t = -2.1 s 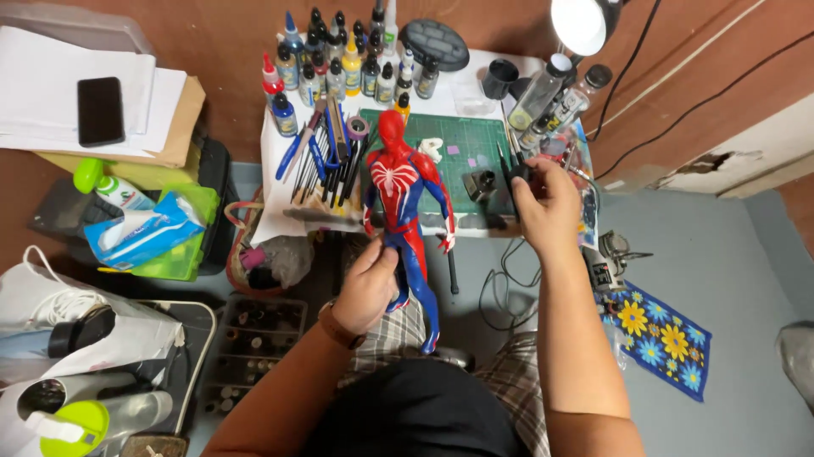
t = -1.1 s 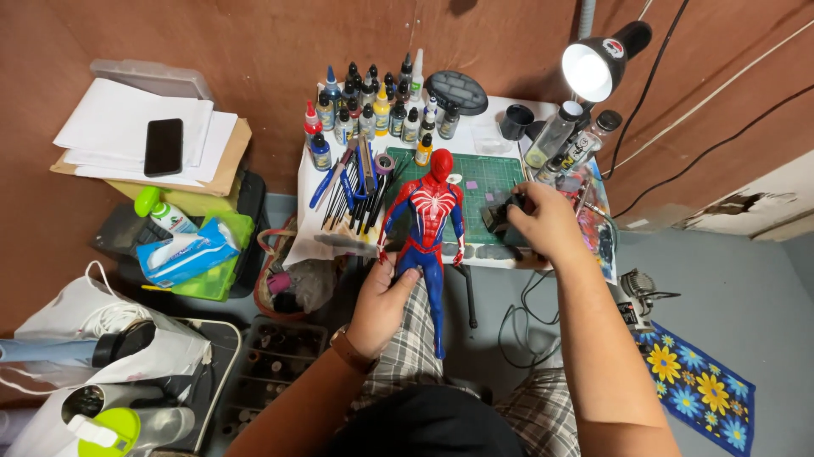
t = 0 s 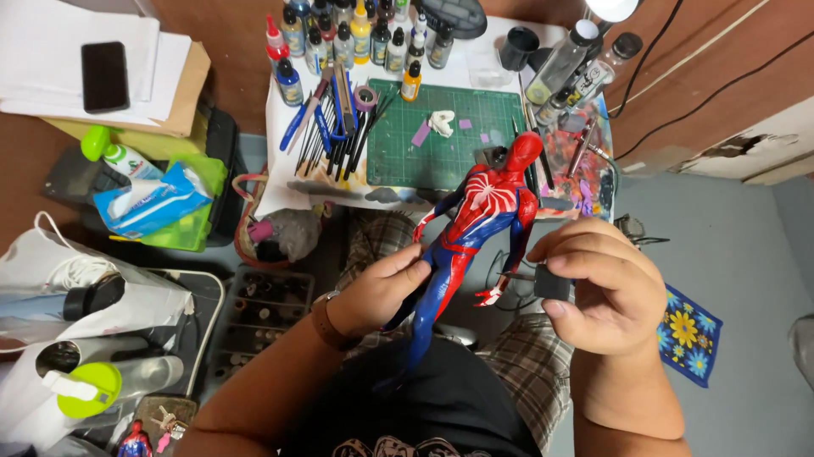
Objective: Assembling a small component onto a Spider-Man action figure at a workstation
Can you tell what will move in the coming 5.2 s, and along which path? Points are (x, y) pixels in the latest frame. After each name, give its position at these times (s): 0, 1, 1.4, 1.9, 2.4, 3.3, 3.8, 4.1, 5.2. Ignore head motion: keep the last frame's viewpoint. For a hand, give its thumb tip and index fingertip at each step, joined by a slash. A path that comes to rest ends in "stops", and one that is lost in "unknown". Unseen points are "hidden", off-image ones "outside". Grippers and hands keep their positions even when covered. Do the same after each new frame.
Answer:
large red and blue Spider-Man action figure: (466, 236) (477, 259) (474, 255) (478, 261) stops
small black square cap with applicator: (551, 283) (522, 313) (546, 322) (518, 315) (508, 309) stops
left hand: (427, 264)/(441, 250) (430, 282)/(446, 284) (430, 284)/(437, 294) (434, 286)/(432, 294) (436, 284)/(453, 281) (429, 287)/(446, 282) (429, 287)/(445, 284) (432, 287)/(446, 286) (434, 287)/(452, 288)
right hand: (538, 302)/(551, 265) (514, 328)/(521, 306) (539, 341)/(562, 314) (509, 329)/(525, 306) (501, 325)/(511, 303) (498, 322)/(508, 301) (497, 322)/(507, 301) (500, 323)/(510, 302) (502, 331)/(510, 307)

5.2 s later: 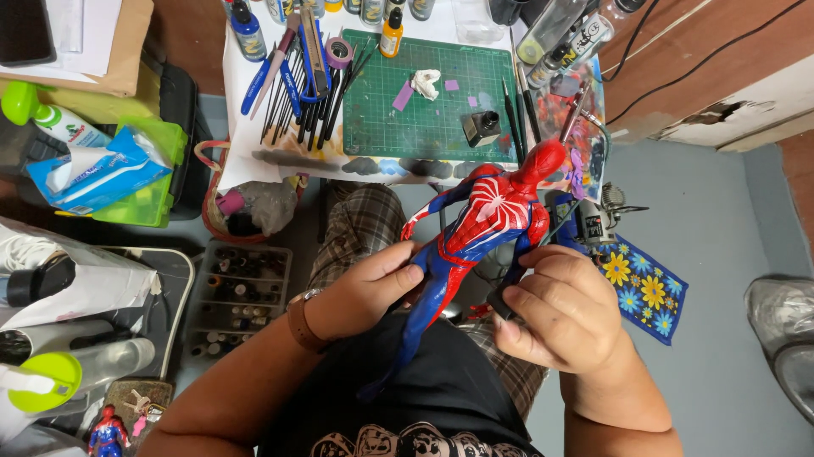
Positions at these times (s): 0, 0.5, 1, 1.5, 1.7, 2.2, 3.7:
large red and blue Spider-Man action figure: (463, 244) (463, 243) (463, 243) (462, 244) (462, 244) (462, 244) (420, 194)
small black square cap with applicator: (501, 301) (499, 299) (498, 299) (498, 300) (497, 299) (497, 300) (598, 217)
left hand: (419, 269)/(438, 269) (419, 266)/(436, 269) (419, 267)/(437, 266) (419, 270)/(438, 268) (419, 269)/(439, 268) (419, 269)/(438, 269) (393, 218)/(413, 211)
right hand: (495, 321)/(504, 295) (494, 320)/(502, 292) (491, 318)/(500, 292) (492, 318)/(501, 292) (490, 319)/(501, 292) (491, 319)/(498, 293) (591, 222)/(614, 207)

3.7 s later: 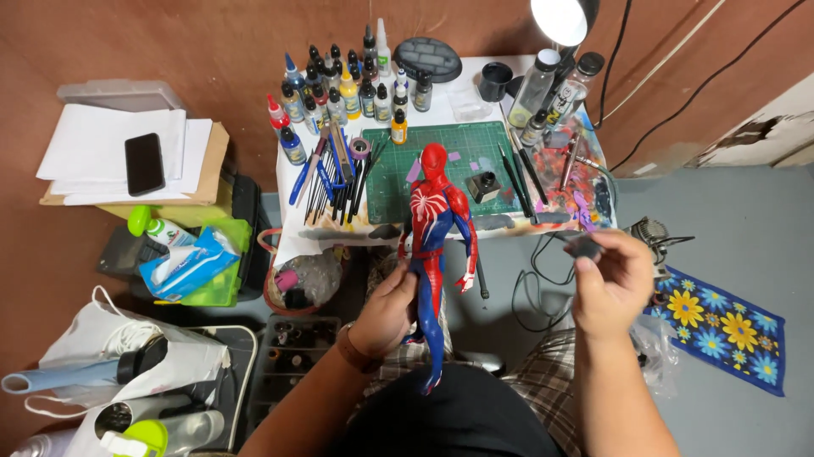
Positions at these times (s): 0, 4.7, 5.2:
large red and blue Spider-Man action figure: (430, 249) (63, 90) (134, 111)
left hand: (409, 271)/(427, 264) (135, 164)/(111, 153) (180, 184)/(159, 166)

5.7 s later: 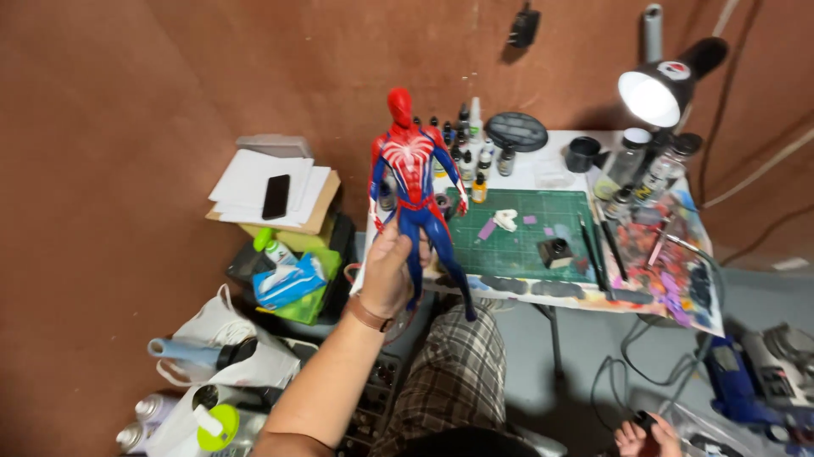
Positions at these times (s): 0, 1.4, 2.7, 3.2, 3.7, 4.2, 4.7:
large red and blue Spider-Man action figure: (415, 198) (503, 219) stops
small black square cap with applicator: (644, 420) (639, 417) (637, 418) (637, 417) (637, 417) (637, 417) (643, 349)
left hand: (407, 237)/(416, 230) (488, 244)/(501, 235) (487, 248)/(490, 239) (487, 247)/(490, 239) (487, 247)/(491, 238) (489, 248)/(491, 239) (481, 244)/(494, 240)
right hand: (654, 426)/(648, 416) (646, 420)/(642, 413) (644, 420)/(641, 413) (644, 420)/(640, 414) (644, 420)/(639, 414) (644, 420)/(641, 413) (646, 355)/(653, 342)

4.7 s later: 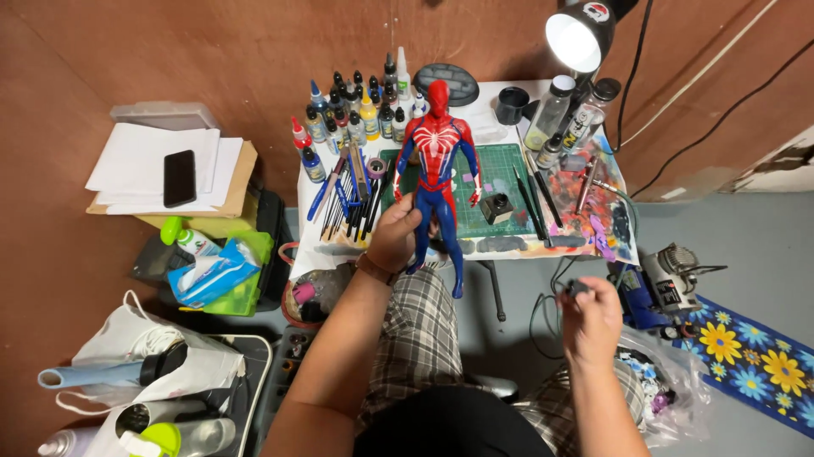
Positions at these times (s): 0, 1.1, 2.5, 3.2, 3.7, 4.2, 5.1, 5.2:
large red and blue Spider-Man action figure: (435, 182) (421, 176) (431, 198) (462, 228) (468, 228) (473, 237) (466, 239) (466, 239)
small black square cap with applicator: (576, 288) (500, 194) (563, 254) (526, 286) (533, 281) (528, 283) (519, 285) (519, 285)
left hand: (420, 208)/(433, 201) (406, 203)/(417, 188) (422, 221)/(440, 203) (470, 261)/(486, 236) (483, 271)/(486, 237) (488, 277)/(491, 246) stops
right hand: (579, 293)/(584, 280) (494, 202)/(495, 187) (563, 266)/(577, 237) (516, 295)/(541, 276) (519, 291)/(548, 272) (514, 293)/(542, 272) (506, 292)/(534, 272) (506, 292)/(533, 271)

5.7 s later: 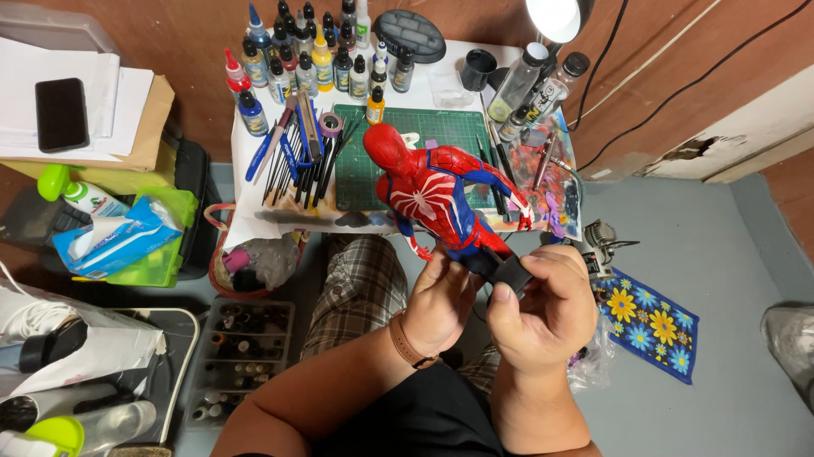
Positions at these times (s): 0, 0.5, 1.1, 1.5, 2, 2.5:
small black square cap with applicator: (511, 274) (512, 275) (521, 300) (525, 300) (513, 303) (511, 302)
left hand: (463, 257)/(473, 243) (463, 258)/(473, 240) (457, 267)/(470, 255) (455, 267)/(466, 257) (454, 267)/(460, 278) (455, 268)/(462, 276)
right hand: (500, 282)/(527, 260) (500, 282)/(526, 262) (508, 311)/(540, 290) (513, 311)/(542, 291) (499, 313)/(531, 293) (497, 310)/(527, 291)

